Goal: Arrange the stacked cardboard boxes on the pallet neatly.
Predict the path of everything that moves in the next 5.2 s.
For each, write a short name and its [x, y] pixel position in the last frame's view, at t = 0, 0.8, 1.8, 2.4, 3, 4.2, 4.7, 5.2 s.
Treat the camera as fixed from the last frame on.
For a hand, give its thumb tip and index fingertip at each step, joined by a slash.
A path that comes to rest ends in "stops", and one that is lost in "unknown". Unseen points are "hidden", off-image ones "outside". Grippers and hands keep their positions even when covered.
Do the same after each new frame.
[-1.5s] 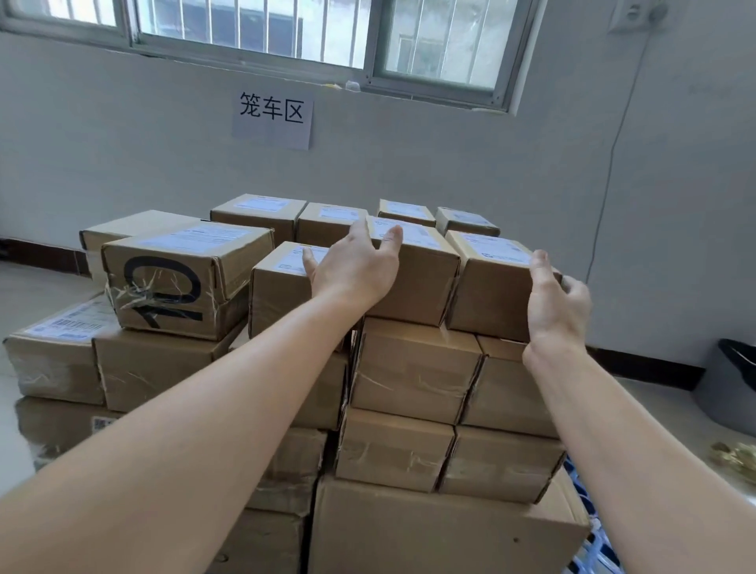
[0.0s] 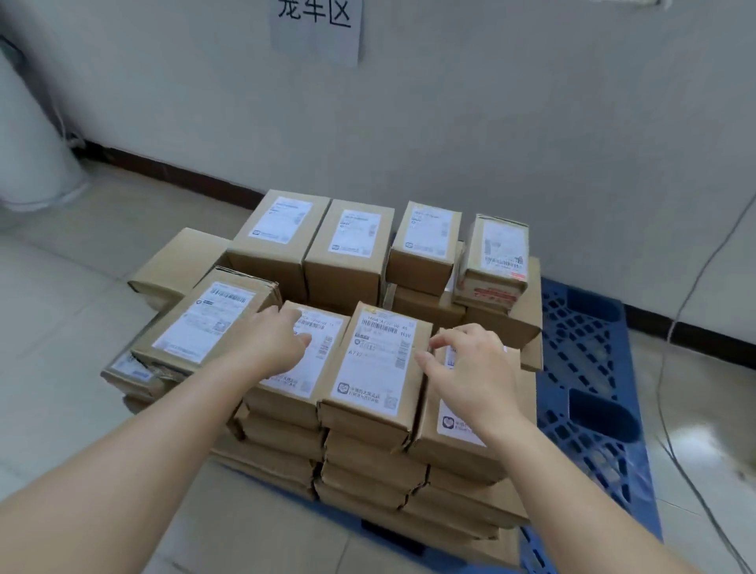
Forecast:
narrow cardboard box labeled B159: [423, 245] [423, 245] [404, 286] [394, 319] [410, 287] [435, 297] stops
worn cardboard box with red-marked label: [496, 260] [496, 260] [494, 309] [487, 353] [500, 264] stops
wide cardboard box labeled B022: [279, 237] [279, 237] [279, 237] [279, 237] [279, 237] [282, 246] [283, 259] [282, 255]
wide cardboard box labeled F047: [350, 249] [350, 249] [350, 249] [350, 249] [350, 249] [354, 247] [357, 259] [354, 265]
left hand: [309, 330]/[296, 307] [432, 173]/[431, 183] [437, 247]/[432, 255] [438, 268]/[434, 276] [436, 247]/[451, 251] [315, 204]/[314, 206] [319, 217]/[319, 219] [318, 208]/[320, 192]
right hand: [421, 345]/[428, 343] [515, 201]/[517, 207] [501, 233]/[499, 258] [501, 252]/[490, 290] [469, 240]/[466, 242] [349, 202]/[358, 220] [352, 212]/[362, 230] [350, 222]/[367, 229]

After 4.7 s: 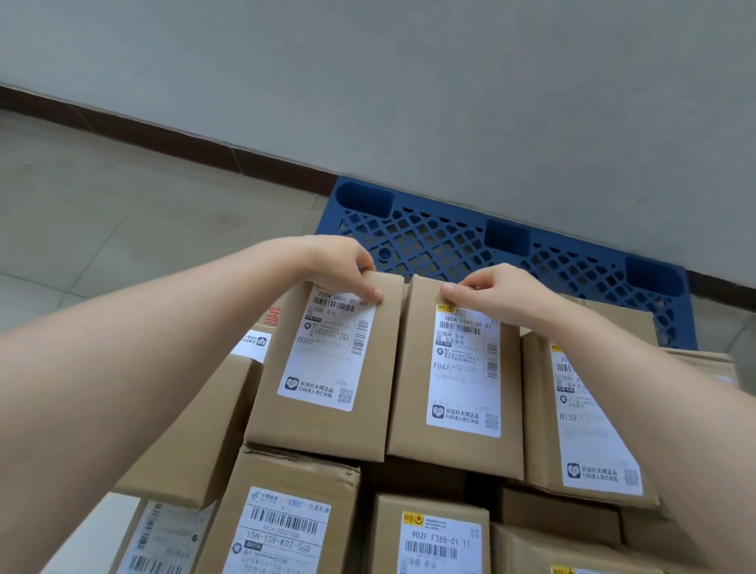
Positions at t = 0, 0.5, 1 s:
wide cardboard box labeled F047: [459, 373] [457, 385] [455, 389]
left hand: [386, 298]/[374, 282] [382, 284]/[371, 238] [279, 318]/[260, 286]
right hand: [440, 285]/[449, 303] [444, 313]/[457, 300] [469, 313]/[479, 299]

